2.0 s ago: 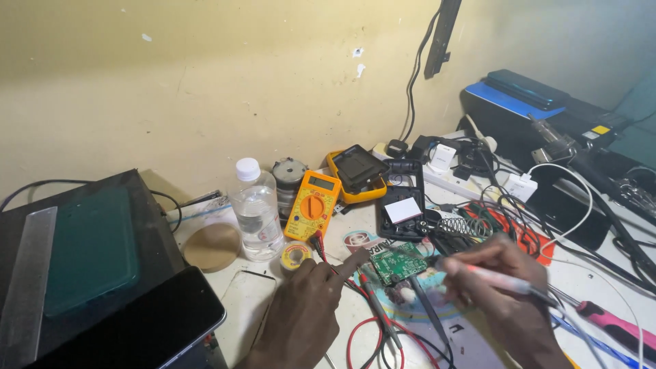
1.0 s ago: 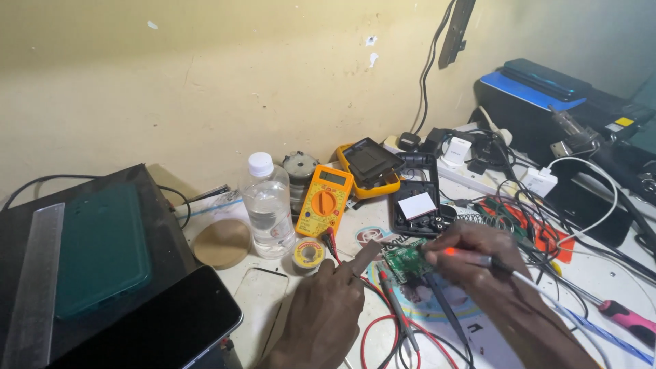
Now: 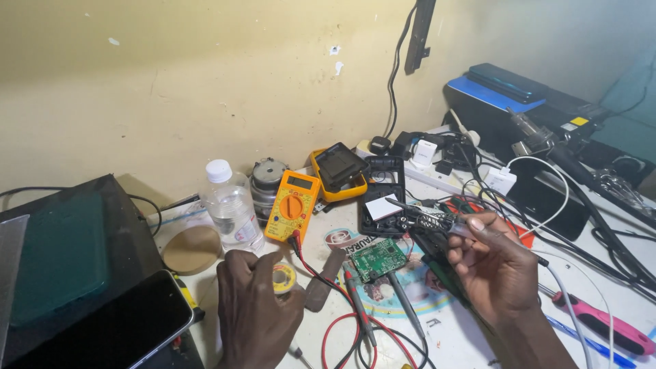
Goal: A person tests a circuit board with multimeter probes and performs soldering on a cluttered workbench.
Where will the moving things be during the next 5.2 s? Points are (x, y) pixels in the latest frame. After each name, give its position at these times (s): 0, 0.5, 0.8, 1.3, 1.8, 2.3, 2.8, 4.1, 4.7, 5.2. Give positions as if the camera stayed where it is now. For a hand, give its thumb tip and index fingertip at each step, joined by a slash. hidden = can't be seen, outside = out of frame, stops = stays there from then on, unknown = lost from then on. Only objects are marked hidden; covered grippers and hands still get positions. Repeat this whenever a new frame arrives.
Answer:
soldering iron with clear handle: (459, 227) (450, 229) (437, 246) (445, 228) (432, 235) (446, 243) (476, 249) (472, 269) stops
green circuit board: (377, 259) (377, 259) (396, 254) (391, 245) (393, 256) (387, 255) stops
solder wire spool with yellow label: (281, 279) (347, 254) (368, 264) (355, 264) (360, 264) (354, 265) (353, 268) stops
left hand: (289, 293)/(278, 253) (374, 253)/(356, 244) (396, 266)/(382, 258) (377, 257)/(374, 240) (381, 253)/(380, 250) (374, 266)/(374, 261) (374, 270)/(375, 269) stops
right hand: (472, 227)/(473, 227) (421, 251)/(427, 210) (411, 262)/(412, 224) (418, 251)/(435, 212) (409, 256)/(421, 219) (429, 245)/(422, 220) (483, 252)/(470, 243) (470, 264)/(476, 266) (472, 265)/(478, 266) (473, 269)/(473, 265)

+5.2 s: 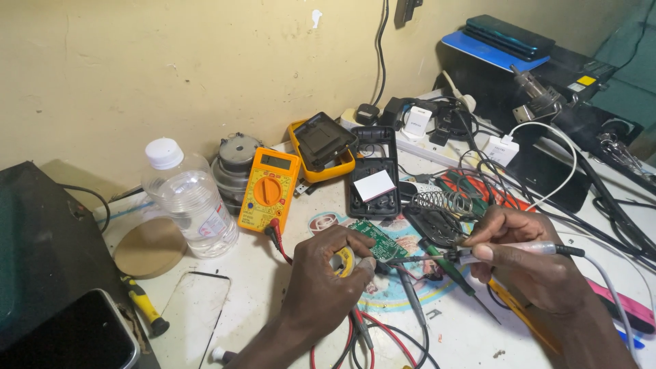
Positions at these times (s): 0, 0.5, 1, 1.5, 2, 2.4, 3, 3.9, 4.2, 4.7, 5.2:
soldering iron with clear handle: (477, 254) (449, 222) (456, 217) (428, 232) (434, 236) (478, 223) (483, 226) (479, 257) (480, 259) (481, 259) (486, 251)
green circuit board: (378, 242) (388, 236) (400, 231) (393, 227) (389, 218) (383, 222) (386, 224) (368, 214) (369, 216) (367, 215) (364, 219)
solder wire spool with yellow label: (344, 262) (341, 255) (356, 251) (372, 276) stops
left hand: (368, 263)/(369, 262) (363, 258)/(369, 249) (397, 253)/(369, 214) (388, 246)/(388, 240) (380, 247)/(381, 252) (372, 241)/(373, 243) (381, 248)/(384, 249) (369, 237)/(365, 247) (369, 236)/(369, 245) (367, 239)/(378, 242) (362, 240)/(373, 234)
right hand: (480, 253)/(478, 248) (440, 243)/(430, 206) (424, 233)/(446, 192) (394, 255)/(420, 208) (402, 262)/(426, 212) (501, 230)/(474, 197) (506, 227)/(478, 204) (497, 263)/(478, 248) (497, 267)/(478, 249) (495, 266)/(479, 251) (504, 256)/(491, 242)

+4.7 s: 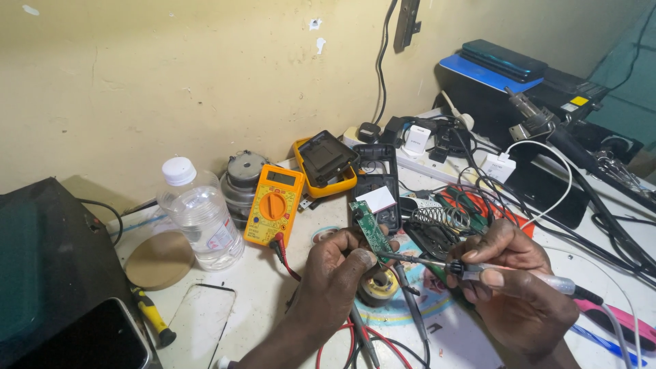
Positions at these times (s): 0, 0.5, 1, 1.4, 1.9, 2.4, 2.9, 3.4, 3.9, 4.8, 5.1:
soldering iron with clear handle: (480, 273) (484, 266) (448, 240) (462, 231) (461, 240) (448, 245) (443, 263) (502, 240) (473, 262) (468, 259) (472, 253)
green circuit board: (371, 230) (368, 234) (407, 243) (415, 239) (395, 233) (382, 227) (371, 216) (353, 223) (347, 222) stops
left hand: (371, 253)/(381, 256) (366, 254)/(377, 249) (389, 280)/(388, 275) (396, 273)/(397, 272) (381, 249)/(379, 252) (371, 245)/(374, 230) (364, 228)/(345, 206) (354, 228)/(351, 221) (351, 232)/(341, 210) stops
right hand: (493, 279)/(477, 265) (501, 269)/(489, 256) (412, 260)/(431, 210) (429, 248)/(447, 201) (438, 242)/(431, 205) (400, 272)/(419, 218) (403, 267)/(401, 236) (498, 225)/(497, 223) (466, 274)/(472, 256) (462, 266)/(465, 253) (473, 261)/(479, 249)

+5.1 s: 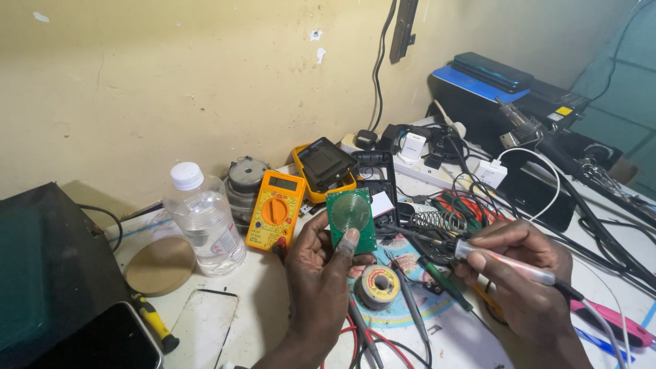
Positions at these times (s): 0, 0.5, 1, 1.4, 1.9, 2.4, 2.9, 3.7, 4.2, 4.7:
soldering iron with clear handle: (474, 253) (469, 260) (504, 246) (511, 240) (506, 263) (499, 264) (498, 265) (496, 265) (497, 265) (513, 259)
green circuit board: (351, 222) (351, 223) (377, 227) (377, 249) (371, 230) (372, 231) (372, 231) (372, 233) (375, 235) (378, 232)
left hand: (354, 232)/(346, 212) (353, 233)/(343, 211) (372, 228)/(365, 207) (378, 249)/(365, 249) (378, 241)/(365, 236) (378, 241)/(364, 241) (377, 242)/(365, 238) stops
right hand: (474, 261)/(479, 250) (469, 263)/(470, 254) (529, 251)/(519, 245) (526, 240)/(520, 238) (519, 264)/(517, 255) (510, 265)/(505, 258) (509, 266)/(504, 259) (505, 266)/(504, 260) (485, 258)/(494, 258) (519, 256)/(522, 253)

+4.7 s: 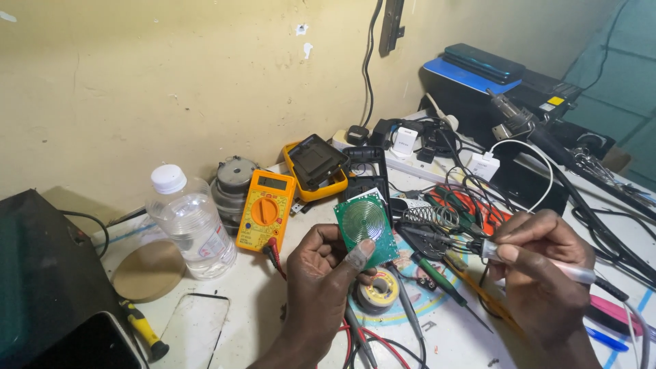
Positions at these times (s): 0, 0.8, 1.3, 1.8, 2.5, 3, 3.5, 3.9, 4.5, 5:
soldering iron with clear handle: (502, 254) (452, 238) (495, 223) (479, 268) (460, 273) (459, 271) (466, 278) (467, 274) (460, 275) (458, 276)
green circuit board: (367, 231) (395, 261) (366, 253) (344, 231) (340, 230) (340, 231) (346, 235) (339, 231) stops
left hand: (369, 242)/(358, 237) (383, 256)/(377, 229) (366, 246)/(373, 242) (352, 238)/(335, 222) (347, 237)/(333, 215) (345, 234)/(336, 213) (349, 240)/(340, 218) (340, 237)/(327, 217) stops
right hand: (508, 251)/(511, 248) (416, 272)/(430, 222) (506, 231)/(502, 217) (472, 266)/(478, 256) (453, 282)/(459, 266) (453, 280)/(459, 265) (453, 280)/(457, 276) (461, 278)/(468, 265) (452, 283)/(460, 268) (451, 284)/(459, 269)

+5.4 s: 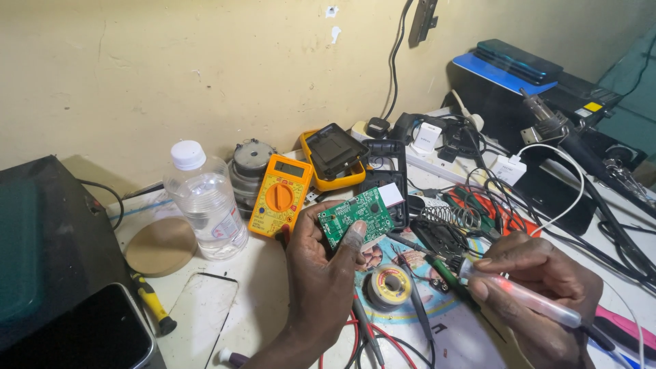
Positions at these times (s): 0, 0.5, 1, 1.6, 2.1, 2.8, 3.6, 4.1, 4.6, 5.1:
soldering iron with clear handle: (484, 277) (487, 280) (481, 276) (482, 275) (484, 279) (488, 274) (543, 260) (522, 274) (500, 278) (499, 276)
green circuit board: (356, 220) (355, 220) (357, 221) (358, 220) (355, 220) (357, 219) (376, 238) (373, 234) stops
left hand: (357, 224)/(344, 204) (357, 224)/(343, 205) (358, 224)/(345, 208) (360, 224)/(346, 206) (357, 223)/(345, 207) (352, 219)/(347, 205) (372, 237)/(363, 238) stops
right hand: (477, 286)/(483, 270) (481, 287)/(487, 271) (473, 282)/(483, 268) (476, 283)/(484, 267) (477, 283)/(485, 270) (479, 275)/(491, 263) (560, 265)/(555, 255) (534, 290)/(531, 272) (499, 285)/(501, 273) (500, 283)/(504, 271)

